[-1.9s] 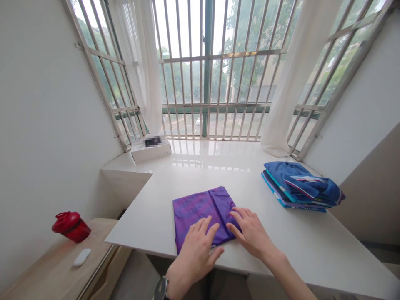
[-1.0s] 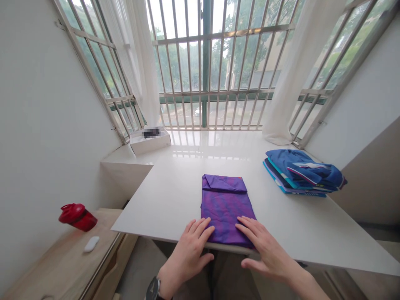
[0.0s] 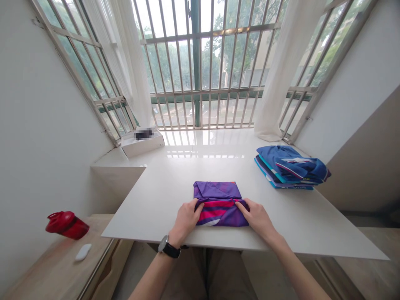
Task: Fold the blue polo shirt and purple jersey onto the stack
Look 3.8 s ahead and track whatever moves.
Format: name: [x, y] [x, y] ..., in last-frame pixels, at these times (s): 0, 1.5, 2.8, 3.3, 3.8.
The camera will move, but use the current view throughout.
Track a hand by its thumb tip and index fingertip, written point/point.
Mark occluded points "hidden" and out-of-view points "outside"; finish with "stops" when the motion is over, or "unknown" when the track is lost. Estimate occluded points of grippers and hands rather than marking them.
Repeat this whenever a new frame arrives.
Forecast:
purple jersey: [219, 204] [219, 203] [217, 194] [214, 202] [212, 220]
left hand: [202, 204]/[201, 209] [204, 201]/[200, 207] [232, 214]/[228, 198] [225, 224]/[224, 208] [213, 227]/[217, 219]
right hand: [238, 201]/[241, 210] [240, 200]/[244, 206] [233, 197]/[230, 196] [228, 224]/[221, 215] [229, 255]/[218, 228]

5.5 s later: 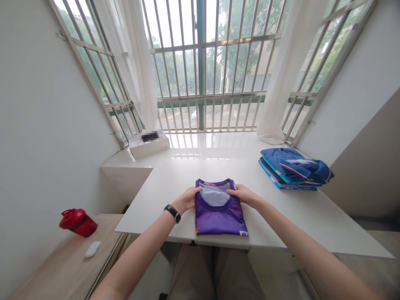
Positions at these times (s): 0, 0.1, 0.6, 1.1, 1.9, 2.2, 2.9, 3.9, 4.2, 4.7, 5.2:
purple jersey: [218, 209] [219, 209] [220, 210] [219, 203] [223, 222] [224, 230] [250, 168] [303, 146] [306, 147] [296, 153] [281, 157]
blue polo shirt with striped collar: [296, 165] [296, 165] [296, 165] [296, 165] [296, 165] [296, 165] [296, 165] [296, 165] [296, 165] [301, 176] [283, 181]
left hand: [205, 186]/[208, 189] [205, 186]/[207, 187] [218, 198]/[212, 186] [219, 236]/[218, 210] [204, 241]/[205, 246] [207, 250]/[205, 250] [233, 171]/[238, 168] [301, 155]/[304, 154] [284, 148]/[288, 151] [271, 156]/[264, 156] [268, 163]/[261, 160]
right hand: [224, 190]/[224, 193] [228, 189]/[228, 191] [221, 195]/[219, 184] [229, 234]/[225, 210] [244, 244]/[241, 254] [251, 251]/[248, 249] [260, 169]/[259, 168] [325, 157]/[324, 156] [337, 159]/[339, 159] [315, 158]/[306, 161] [296, 166]/[288, 167]

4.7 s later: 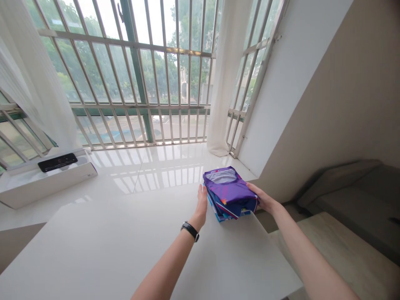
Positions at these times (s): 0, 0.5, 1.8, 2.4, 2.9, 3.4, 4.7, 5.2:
purple jersey: [228, 187] [214, 196] [20, 254] [111, 226] [172, 265] [156, 215] stops
blue polo shirt with striped collar: [235, 208] [218, 222] outside [38, 266] [31, 265] outside outside outside
left hand: [207, 189]/[205, 185] [203, 202]/[200, 193] outside [9, 271]/[19, 257] [24, 252]/[22, 256] outside outside/[55, 266] outside/[57, 276]
right hand: [245, 186]/[240, 186] [229, 200]/[225, 196] [35, 256]/[66, 215] [90, 142]/[122, 153] [161, 227]/[162, 209] [106, 296]/[105, 270] outside/[122, 279] [189, 262]/[192, 210]

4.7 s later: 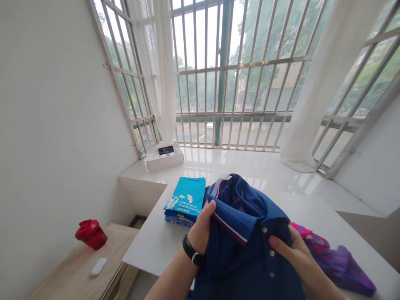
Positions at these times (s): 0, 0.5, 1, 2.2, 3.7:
blue polo shirt with striped collar: [247, 242] [270, 243] [285, 244] [321, 241] [321, 241]
teal marathon shirt with white lettering: [186, 196] [186, 196] [189, 194] [260, 240] [268, 243]
left hand: [221, 212]/[230, 197] [230, 204]/[236, 201] [200, 207]/[200, 198] [248, 209]/[248, 221] [218, 205]/[213, 197]
right hand: [262, 235]/[256, 226] [324, 240]/[312, 203] [313, 212]/[311, 204] [263, 246]/[254, 235] [358, 214]/[347, 212]

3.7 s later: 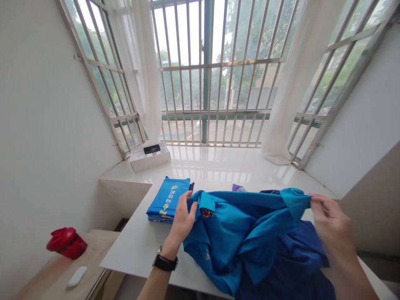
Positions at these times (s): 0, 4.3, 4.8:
teal marathon shirt with white lettering: [241, 229] [263, 230] [263, 230]
blue shirt with yellow and white print: [169, 197] [237, 239] [225, 249]
left hand: [197, 200]/[194, 192] [227, 264]/[229, 260] [228, 259]/[232, 268]
right hand: [311, 196]/[305, 195] [258, 240]/[261, 230] [227, 257]/[229, 246]

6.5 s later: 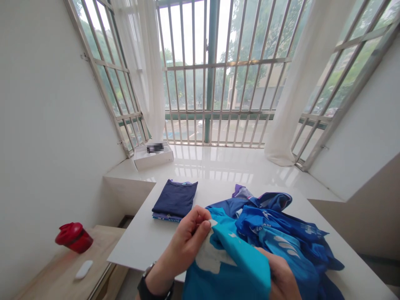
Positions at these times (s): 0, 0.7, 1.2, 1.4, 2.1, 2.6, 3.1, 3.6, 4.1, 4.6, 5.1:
turquoise shirt with white patches: [225, 258] [226, 231] [232, 239] [228, 243] [256, 256] [285, 253] stops
dark navy shirt: [175, 198] [175, 198] [175, 198] [175, 198] [177, 196] [177, 191] [253, 249] [245, 233] [225, 244] [227, 242] [227, 242]
lavender shirt: hidden hidden hidden hidden hidden [172, 202] [172, 202] [172, 202] [172, 202] [180, 196] [253, 246]
left hand: [208, 222]/[210, 229] [221, 245]/[224, 243] [235, 243]/[235, 253] [218, 251]/[212, 228] [180, 206]/[181, 203] [166, 184]/[167, 185] [223, 211]/[226, 213] [220, 201]/[219, 206] [177, 203]/[175, 201] [168, 186]/[168, 189] [234, 214]/[235, 219]
right hand: [253, 267]/[247, 270] [261, 239]/[264, 223] [243, 235]/[235, 217] [252, 227]/[237, 212] [275, 215]/[278, 199] [251, 229]/[248, 225] unknown

